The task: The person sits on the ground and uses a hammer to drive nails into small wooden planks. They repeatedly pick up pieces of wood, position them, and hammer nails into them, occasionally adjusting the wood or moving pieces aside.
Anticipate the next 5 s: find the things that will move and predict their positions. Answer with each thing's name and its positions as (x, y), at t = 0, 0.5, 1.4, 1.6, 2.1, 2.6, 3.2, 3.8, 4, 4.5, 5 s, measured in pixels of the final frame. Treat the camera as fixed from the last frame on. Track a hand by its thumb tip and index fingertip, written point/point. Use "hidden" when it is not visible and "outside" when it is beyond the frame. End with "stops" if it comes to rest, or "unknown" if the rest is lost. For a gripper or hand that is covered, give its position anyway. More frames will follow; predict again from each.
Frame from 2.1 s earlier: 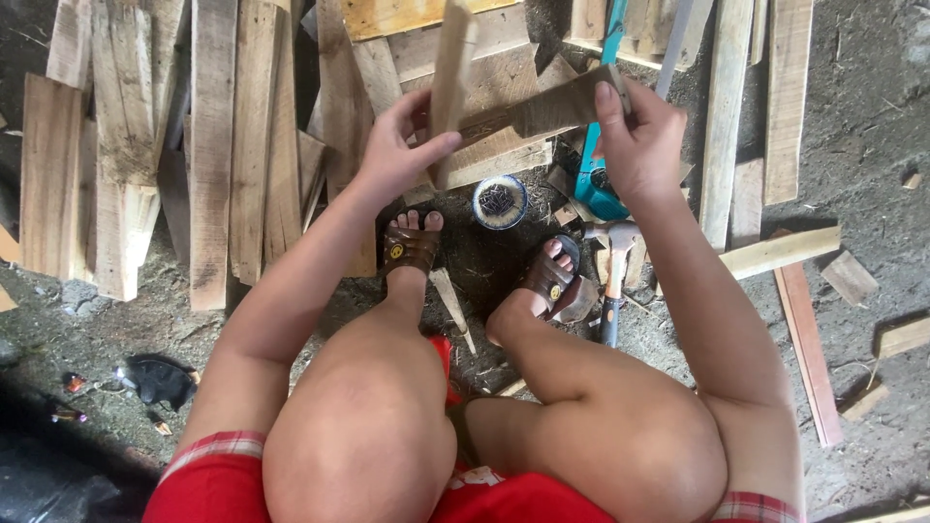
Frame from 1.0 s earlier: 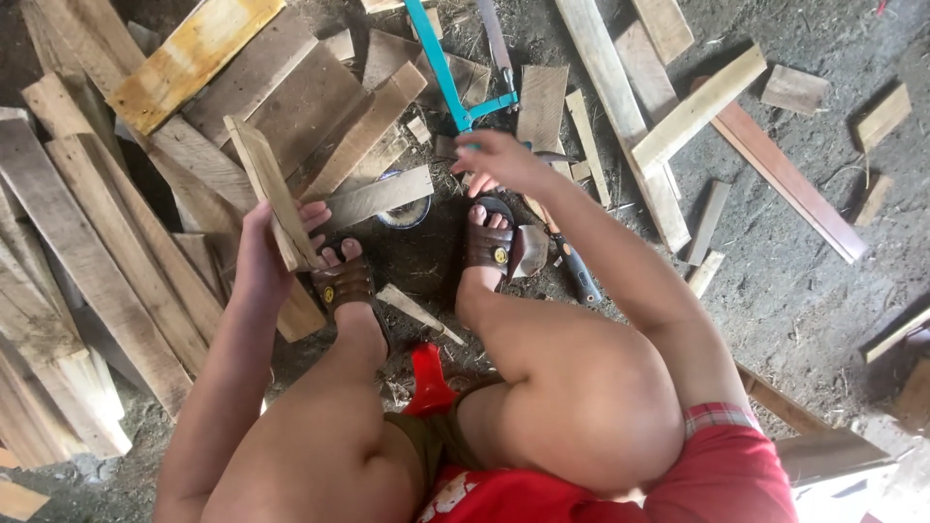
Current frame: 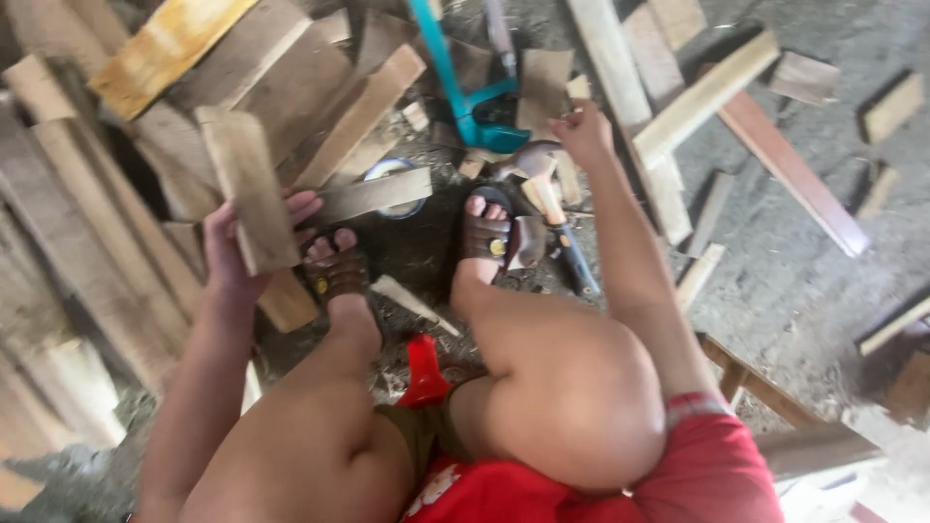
wide pale wooden plank: (250, 189) (242, 197) (246, 171) (246, 164) (253, 155) (239, 166) (184, 125) (244, 150) (240, 143) (246, 147) (246, 155)
dark narrow wooden slat: (366, 196) (366, 189) (366, 202) (357, 233) (360, 238) (335, 232) (313, 231) stops
wide brown wooden plank: (652, 54) (652, 54) (652, 54) (648, 49) (765, 36) (569, 60) (344, 108) (289, 113) (284, 123) (294, 135) (291, 142)
long pale yellowish plank: (706, 96) (706, 96) (715, 82) (722, 77) (687, 87) (654, 97) stops
left hand: (225, 205)/(292, 188) (232, 206)/(286, 190) (249, 195)/(279, 181) (248, 183)/(277, 169) (251, 169)/(286, 166) (224, 192)/(280, 167) (250, 181)/(190, 109) (268, 191)/(216, 99) (260, 189)/(215, 103) (263, 188)/(211, 101) (265, 194)/(218, 110)
right hand: (553, 124)/(576, 105) (610, 150)/(625, 134) (662, 99)/(683, 59) (666, 100)/(679, 70) (754, 62)/(773, 27) (530, 158)/(529, 51) (306, 178)/(312, 138) (292, 166)/(267, 92) (289, 157)/(244, 98) (276, 150)/(243, 109) (272, 139)/(248, 121)

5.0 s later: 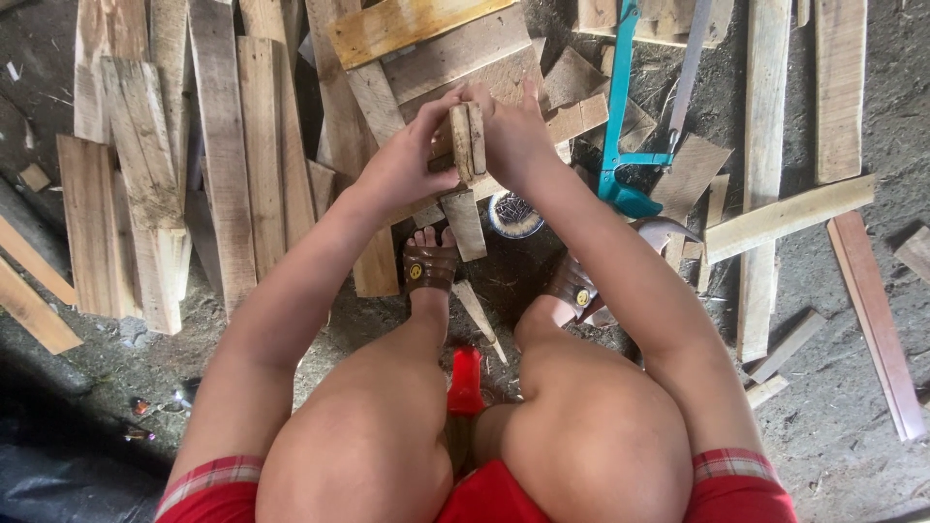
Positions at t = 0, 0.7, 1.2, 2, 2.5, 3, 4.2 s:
wide pale wooden plank: (462, 142) (458, 142) (459, 141) (404, 103) (374, 96) (348, 100) (360, 127)
wide brown wooden plank: (478, 138) (474, 135) (475, 135) (513, 109) (565, 93) (559, 92) (549, 96)
left hand: (459, 181)/(462, 96) (455, 171)/(458, 108) (456, 171)/(458, 107) (434, 152)/(415, 69) (404, 149)/(378, 66) (383, 147)/(381, 120) (393, 163)/(373, 104)
right hand: (477, 133)/(464, 110) (472, 135)/(473, 107) (479, 133)/(478, 110) (507, 126)/(526, 94) (546, 104)/(556, 68) (520, 114)/(538, 75) (525, 131)/(536, 134)

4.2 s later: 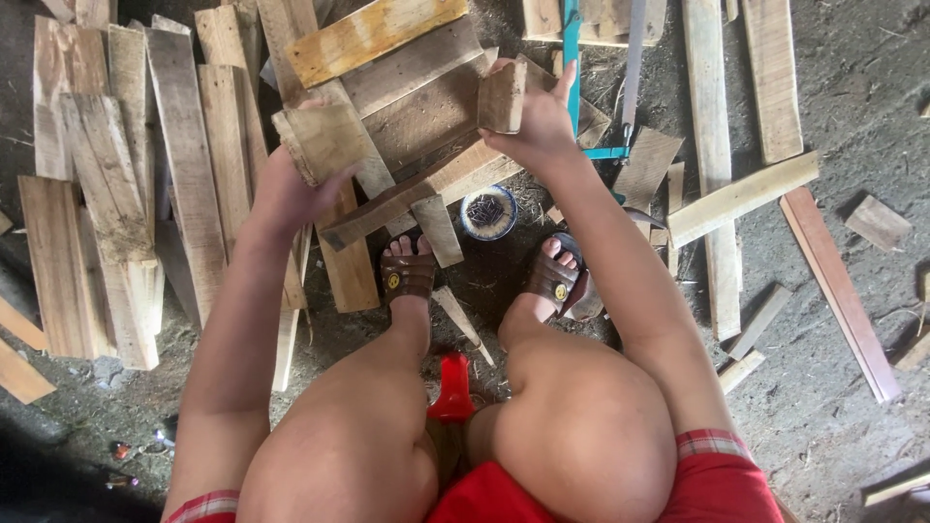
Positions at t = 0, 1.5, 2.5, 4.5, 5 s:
wide pale wooden plank: (323, 138) (364, 136) (430, 243) hidden hidden
wide brown wooden plank: (503, 97) (545, 97) (519, 267) hidden hidden
short grey wooden slat: (759, 321) (759, 321) (759, 321) (775, 325) (817, 300)
left hand: (357, 170)/(333, 115) (381, 166)/(374, 111) (408, 252)/(429, 215) unknown
right hand: (484, 132)/(494, 134) (499, 131)/(507, 105) (496, 297)/(492, 291) (763, 356)/(760, 350) (799, 321)/(798, 329)

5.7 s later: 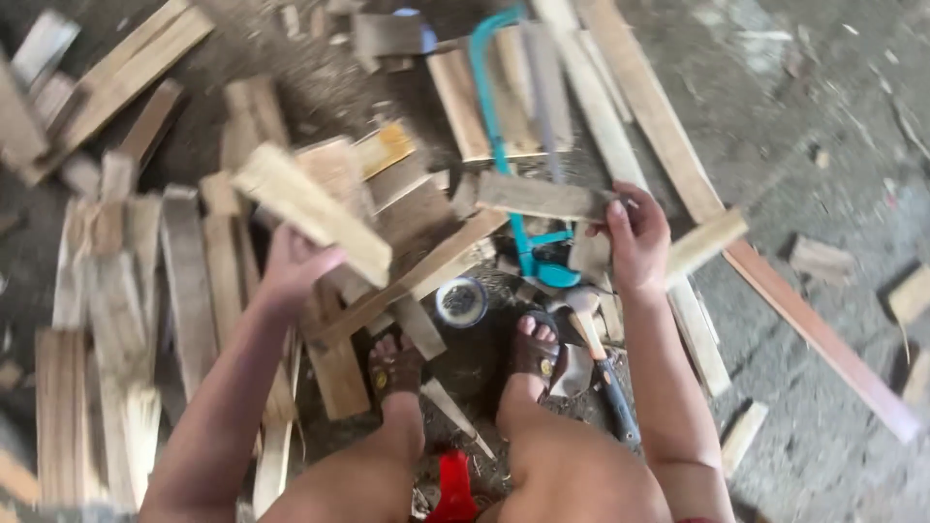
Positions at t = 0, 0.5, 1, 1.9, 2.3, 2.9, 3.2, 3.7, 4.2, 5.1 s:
wide pale wooden plank: (314, 212) (374, 214) (363, 231) (353, 229) (351, 214) (402, 200) stops
dark narrow wooden slat: (418, 327) (418, 327) (418, 327) (418, 327) (418, 327) (418, 327) (418, 327) (436, 322) (427, 277) (440, 282)
short grey wooden slat: (545, 199) (448, 227) (426, 218) (451, 236) (441, 315) (438, 314) (437, 311) (437, 310) (413, 256) (435, 258)
left hand: (345, 256)/(324, 219) (378, 262)/(358, 205) (388, 271)/(364, 198) (383, 256)/(360, 214) (362, 204)/(361, 208) (378, 216)/(332, 191) (413, 286)/(416, 274) (429, 304)/(424, 290) (369, 252)/(368, 228) (376, 250)/(364, 226)
right hand: (619, 210)/(623, 189) (531, 213)/(525, 203) (497, 218)/(498, 201) (496, 281)/(501, 263) (461, 357)/(463, 343) (447, 356)/(455, 342) (447, 353)/(454, 341) (446, 353)/(450, 343) (484, 312)/(500, 264) (504, 308)/(513, 287)

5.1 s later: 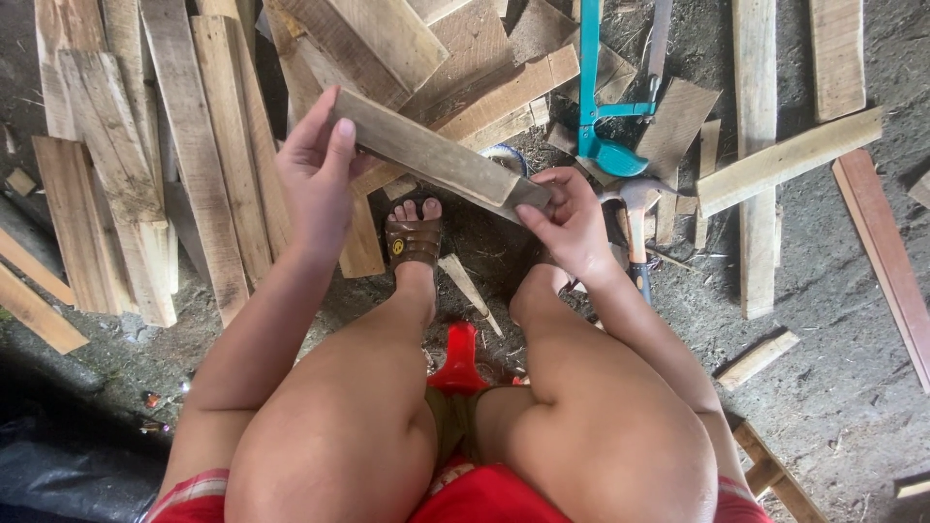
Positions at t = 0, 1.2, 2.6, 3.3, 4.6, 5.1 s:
dark narrow wooden slat: (443, 167) (413, 251) (409, 189) (417, 201) (411, 229) (405, 219)
short grey wooden slat: (424, 147) (740, 139) stops
claw hammer with black grip: (636, 240) (638, 252) (668, 247) (667, 260) (603, 273) (593, 269)
left hand: (349, 125)/(329, 87) (414, 206)/(422, 203) (449, 181)/(471, 180) (456, 194)/(472, 195) (453, 277)/(450, 216) (456, 268)/(437, 217)
right hand: (521, 210)/(536, 181) (622, 240)/(649, 233) (537, 281)/(572, 267) (531, 293)/(568, 277) (524, 316)/(547, 281) (513, 306)/(547, 275)

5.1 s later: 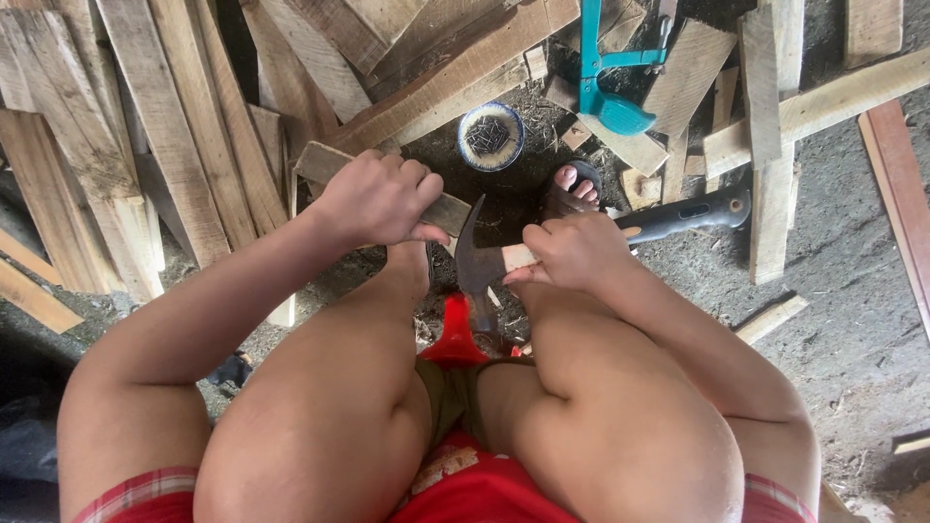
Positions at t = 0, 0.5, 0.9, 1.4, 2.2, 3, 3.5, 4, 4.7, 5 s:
dark narrow wooden slat: (385, 189) (383, 183) (396, 135) (300, 6) (402, 89) (390, 156) (392, 138) (383, 153) stops
claw hammer with black grip: (596, 237) (589, 230) (599, 207) (681, 172) (636, 212) (649, 201) (633, 211) (629, 204) (618, 196) (619, 194)
left hand: (446, 240)/(423, 184) (454, 223)/(426, 177) (470, 188)/(428, 138) (412, 39)/(338, 35) (422, 117)/(398, 92) (391, 209)/(390, 137) (408, 147)/(393, 138) (390, 101)/(408, 146) (349, 68)/(413, 119) (354, 67)/(415, 118)
right hand: (509, 279)/(545, 245) (511, 264)/(548, 234) (522, 237)/(567, 211) (616, 157)/(651, 164) (564, 221)/(606, 208) (571, 200)/(602, 182) (573, 191)/(593, 186) (578, 196)/(593, 180) (580, 201)/(594, 174) (584, 202)/(594, 173)

